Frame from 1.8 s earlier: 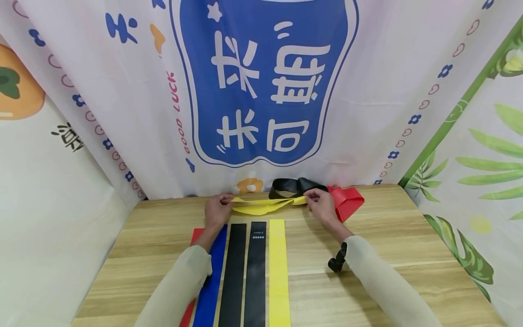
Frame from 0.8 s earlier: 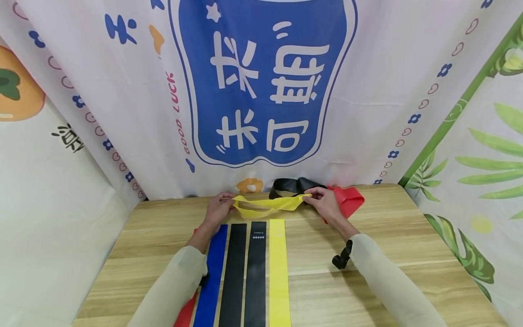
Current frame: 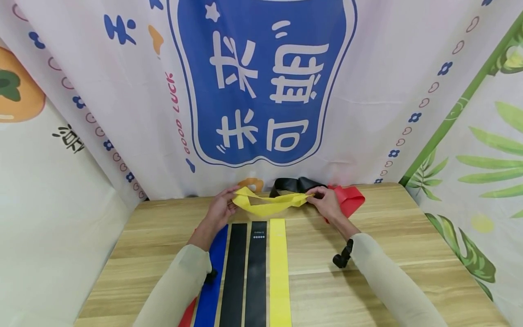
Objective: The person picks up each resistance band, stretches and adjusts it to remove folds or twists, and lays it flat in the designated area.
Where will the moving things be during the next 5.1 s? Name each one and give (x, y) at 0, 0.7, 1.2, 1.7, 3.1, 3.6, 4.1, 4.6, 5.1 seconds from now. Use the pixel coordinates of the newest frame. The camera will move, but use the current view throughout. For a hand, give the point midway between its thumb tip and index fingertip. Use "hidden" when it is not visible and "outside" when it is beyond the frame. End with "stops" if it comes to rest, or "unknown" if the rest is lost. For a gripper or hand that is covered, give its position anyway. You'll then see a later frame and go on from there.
yellow resistance band: (270, 203) (269, 200) (269, 202) (270, 203) (277, 198) (278, 200) (281, 202) stops
left hand: (230, 190) (229, 188) (231, 189) (234, 191) (236, 190) (238, 191) (245, 192) (253, 197) (251, 193)
right hand: (299, 196) (298, 193) (296, 194) (296, 190) (302, 183) (302, 182) (302, 182) (302, 183) (303, 188)

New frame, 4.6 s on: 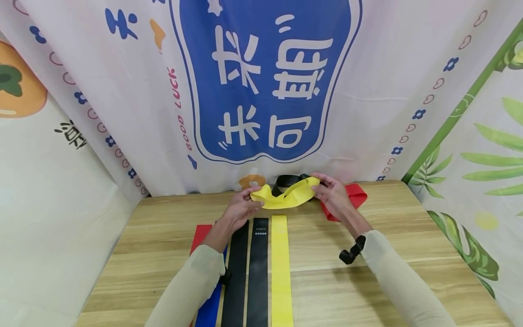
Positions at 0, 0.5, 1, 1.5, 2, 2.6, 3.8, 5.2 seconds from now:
left hand: (255, 194) (253, 190) (245, 188) (241, 189) (242, 191) (246, 192) (239, 189) (249, 198)
right hand: (304, 181) (305, 185) (312, 183) (315, 183) (317, 183) (317, 182) (311, 186) (314, 185)

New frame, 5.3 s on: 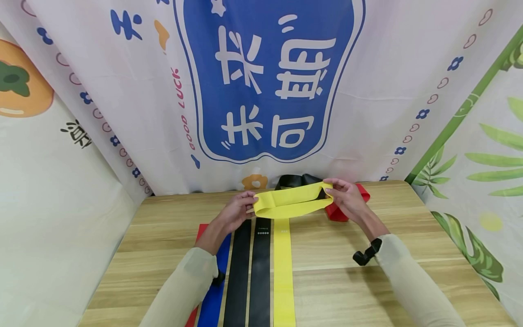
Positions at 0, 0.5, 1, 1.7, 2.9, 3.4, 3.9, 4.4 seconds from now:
yellow resistance band: (293, 201) (291, 200) (293, 203) (295, 208) (295, 210) (293, 210) (294, 209) (298, 215)
left hand: (250, 197) (242, 195) (242, 193) (257, 203) (253, 194) (252, 190) (255, 184) (260, 183)
right hand: (317, 185) (318, 190) (317, 197) (319, 197) (318, 208) (319, 218) (323, 224) (327, 228)

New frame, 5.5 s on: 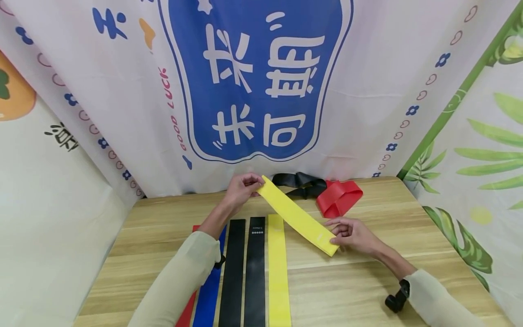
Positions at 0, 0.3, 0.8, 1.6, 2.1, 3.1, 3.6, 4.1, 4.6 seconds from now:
yellow resistance band: (297, 218) (298, 222) (297, 230) (300, 244) (302, 254) (300, 261) stops
left hand: (257, 183) (261, 184) (267, 186) (277, 196) (283, 206) (285, 214) (283, 215) (283, 215) (283, 206)
right hand: (320, 232) (318, 245) (313, 256) (303, 276) (301, 289) (299, 300) (298, 301) (298, 302) (301, 270)

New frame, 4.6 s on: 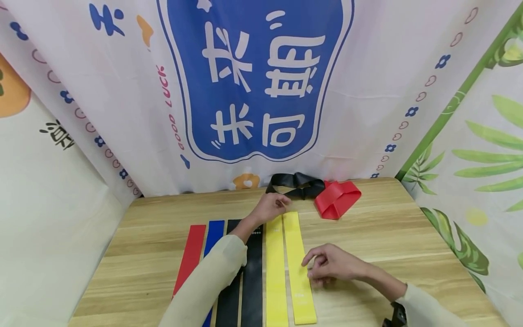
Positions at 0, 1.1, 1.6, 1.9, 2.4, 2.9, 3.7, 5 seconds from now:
left hand: (281, 207) (266, 185) (264, 185) (265, 186) (266, 187) (265, 189) (258, 188) (264, 190)
right hand: (299, 271) (310, 192) (308, 183) (304, 183) (300, 185) (299, 189) (306, 181) (306, 179)

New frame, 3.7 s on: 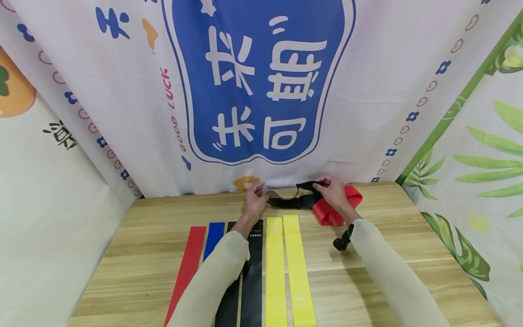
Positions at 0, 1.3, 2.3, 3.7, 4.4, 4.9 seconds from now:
right hand: (307, 183) (307, 182) (309, 180) (311, 185) (315, 175) (316, 168)

